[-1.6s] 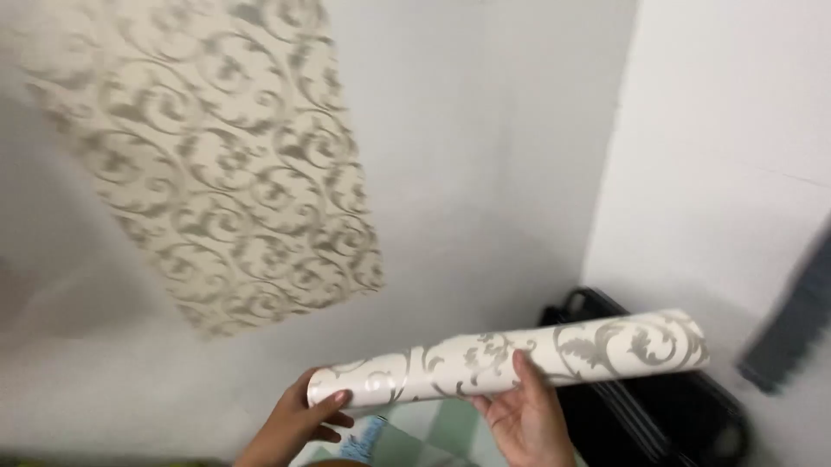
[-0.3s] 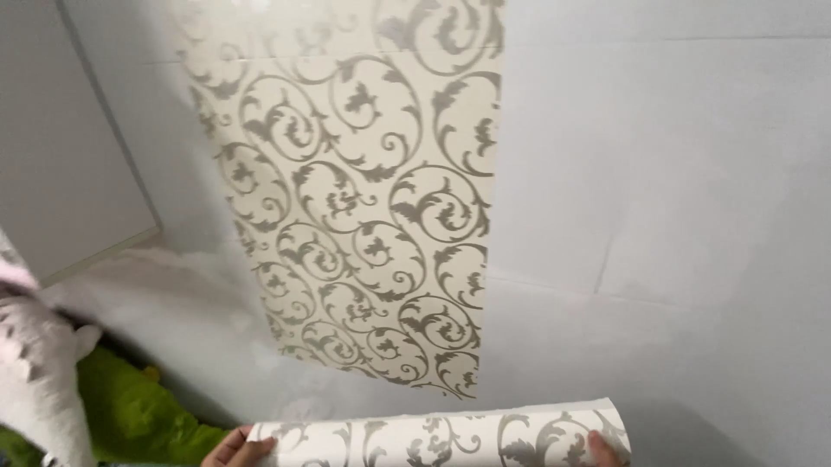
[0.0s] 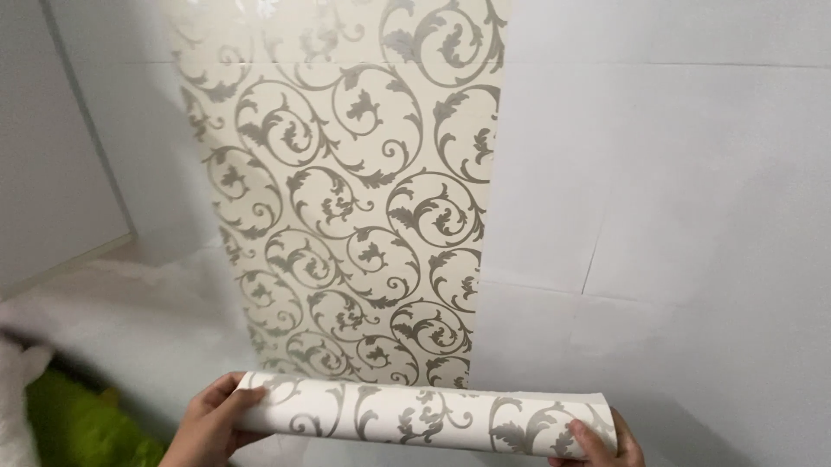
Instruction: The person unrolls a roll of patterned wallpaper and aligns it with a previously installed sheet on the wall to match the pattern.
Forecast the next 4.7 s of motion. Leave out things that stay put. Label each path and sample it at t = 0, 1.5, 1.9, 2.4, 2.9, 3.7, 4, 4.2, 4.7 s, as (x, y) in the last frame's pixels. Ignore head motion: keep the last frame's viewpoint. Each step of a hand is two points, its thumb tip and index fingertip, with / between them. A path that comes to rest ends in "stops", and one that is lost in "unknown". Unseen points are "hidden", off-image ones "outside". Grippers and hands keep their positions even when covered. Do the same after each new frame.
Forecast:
roll of patterned wallpaper: (426, 416) (363, 324) (357, 320) (353, 322) (355, 325) (367, 454) outside (369, 455) (364, 447)
left hand: (264, 382)/(266, 381) (247, 293)/(247, 304) (244, 297)/(253, 295) (249, 303)/(255, 308) (249, 301)/(261, 296) (271, 411)/(279, 411) (274, 449)/(275, 457) (271, 414)/(277, 420) (270, 400)/(269, 408)
right hand: (575, 420)/(577, 410) (506, 321)/(515, 318) (493, 314)/(493, 324) (487, 322)/(488, 347) (492, 325)/(485, 342) outside outside outside (502, 459)/(496, 466)

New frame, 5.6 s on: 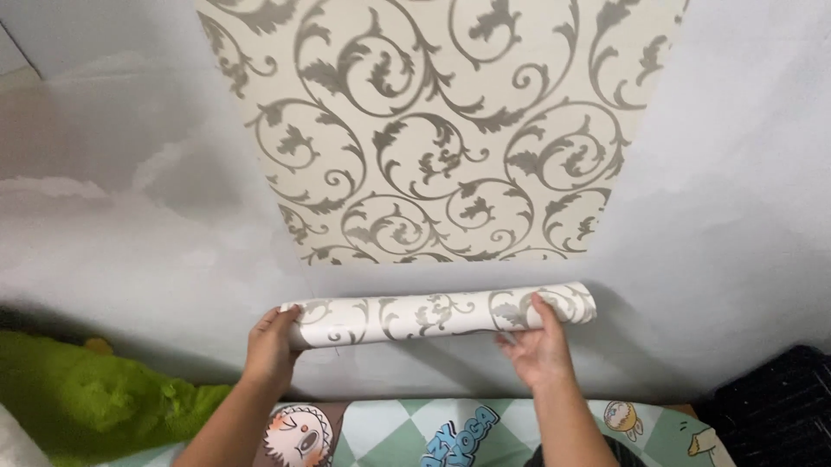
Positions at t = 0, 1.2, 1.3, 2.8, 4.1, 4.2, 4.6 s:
roll of patterned wallpaper: (439, 315) (450, 333) (455, 334) (439, 389) (429, 356) (430, 354) (432, 336)
left hand: (298, 310)/(293, 313) (306, 327)/(306, 345) (316, 324)/(322, 335) (308, 350)/(294, 371) (304, 322)/(301, 339) (302, 320)/(302, 333) (297, 307)/(302, 314)
right hand: (531, 300)/(525, 302) (560, 321)/(559, 316) (572, 320)/(572, 316) (554, 381)/(584, 377) (552, 330)/(557, 325) (556, 330)/(563, 329) (564, 313)/(568, 305)

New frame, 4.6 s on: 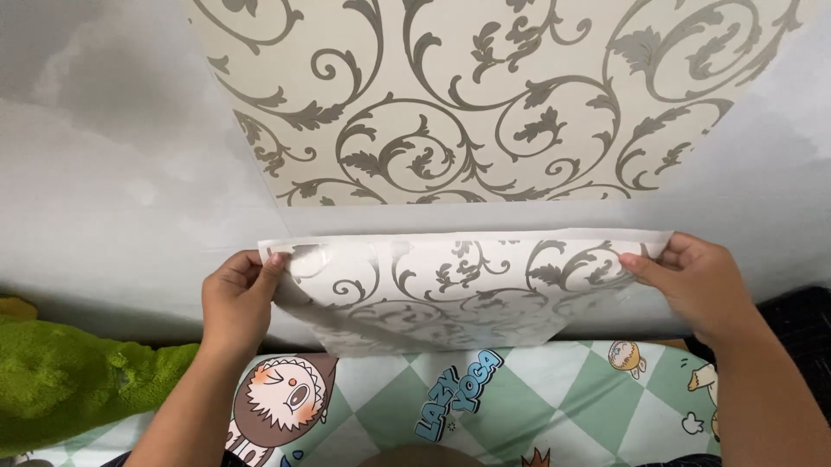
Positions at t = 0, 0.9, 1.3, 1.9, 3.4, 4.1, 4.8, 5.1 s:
left hand: (279, 257)/(286, 265) (304, 249)/(288, 223) (303, 266)/(295, 242) (310, 245)/(307, 222) (314, 260)/(314, 251) (308, 248)/(300, 224) (307, 241)/(268, 244) (304, 236)/(266, 249)
right hand: (622, 262)/(623, 250) (621, 234)/(621, 224) (615, 237)/(610, 222) (616, 235)/(619, 226) (599, 241)/(600, 240) (615, 235)/(621, 227) (605, 238)/(636, 233) (611, 232)/(636, 230)

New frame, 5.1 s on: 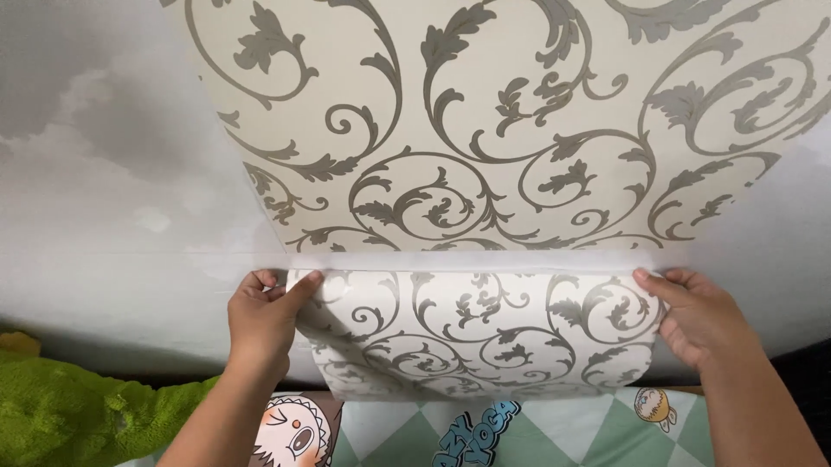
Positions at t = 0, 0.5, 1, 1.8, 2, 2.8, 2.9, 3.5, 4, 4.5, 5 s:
roll of patterned wallpaper: (478, 332) (474, 330) (467, 335) (450, 424) (443, 426) (443, 379) (442, 375) (448, 425) (436, 426) stops
left hand: (313, 276)/(273, 289) (311, 273)/(278, 283) (303, 295)/(296, 275) (456, 379)/(459, 344) (451, 381)/(453, 363) (391, 348)/(379, 333) (391, 338)/(379, 324) (462, 383)/(460, 334) (445, 360)/(452, 370) (459, 354)/(468, 369) (457, 354)/(465, 370)
right hand: (638, 276)/(665, 275) (646, 276)/(674, 265) (641, 291)/(650, 268) (475, 354)/(474, 334) (481, 354)/(481, 332) (531, 307)/(534, 282) (532, 306)/(535, 277) (489, 335)/(501, 356) (499, 367)/(490, 334) (487, 366)/(478, 348) (485, 364)/(478, 360)

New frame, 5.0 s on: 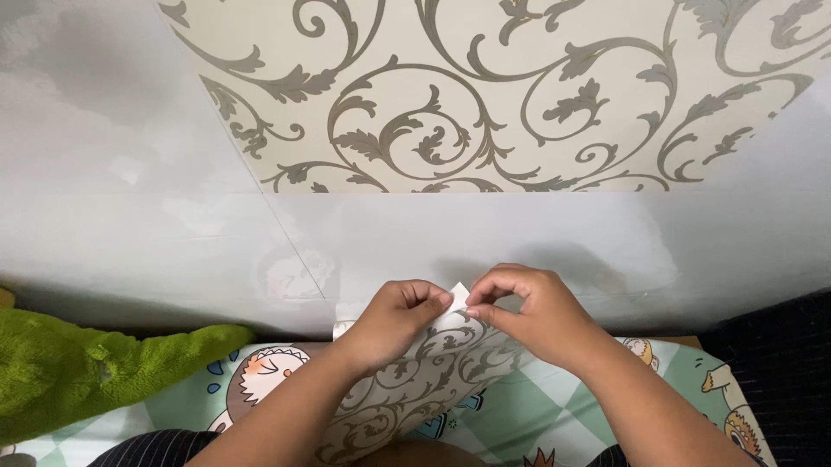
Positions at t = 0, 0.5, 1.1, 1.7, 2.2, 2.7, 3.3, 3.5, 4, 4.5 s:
roll of patterned wallpaper: (422, 376) (424, 369) (423, 369) (416, 374) (416, 365) (417, 363) (414, 349) (416, 353) (434, 361) (443, 378)
left hand: (446, 302)/(455, 318) (427, 302)/(428, 317) (423, 296)/(428, 311) (422, 302)/(420, 322) (408, 314)/(409, 325) (407, 304)/(411, 316) (404, 284)/(403, 296) (408, 285)/(406, 299) (412, 318)/(411, 331) (426, 327)/(426, 338)
right hand: (475, 312)/(468, 308) (489, 291)/(489, 288) (501, 305)/(500, 302) (485, 311)/(488, 311) (498, 300)/(495, 300) (497, 301)/(482, 276) (494, 294)/(497, 294) (501, 287)/(505, 288) (503, 348)/(502, 329) (495, 336)/(495, 324)

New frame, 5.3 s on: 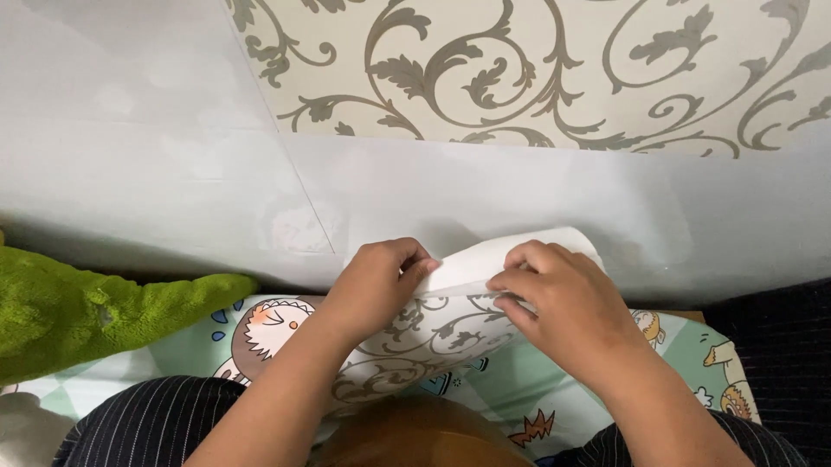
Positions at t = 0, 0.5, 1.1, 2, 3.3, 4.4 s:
roll of patterned wallpaper: (441, 324) (445, 318) (437, 337) (447, 341) (459, 348) (472, 337)
left hand: (429, 263)/(428, 273) (421, 254)/(412, 271) (405, 288)/(388, 306) (416, 289)/(395, 306) (402, 316)/(377, 319) (384, 309)/(402, 306)
right hand: (507, 301)/(500, 293) (501, 300)/(482, 292) (517, 306)/(495, 303) (527, 306)/(518, 293) (548, 323)/(561, 316) (588, 301)/(595, 316)

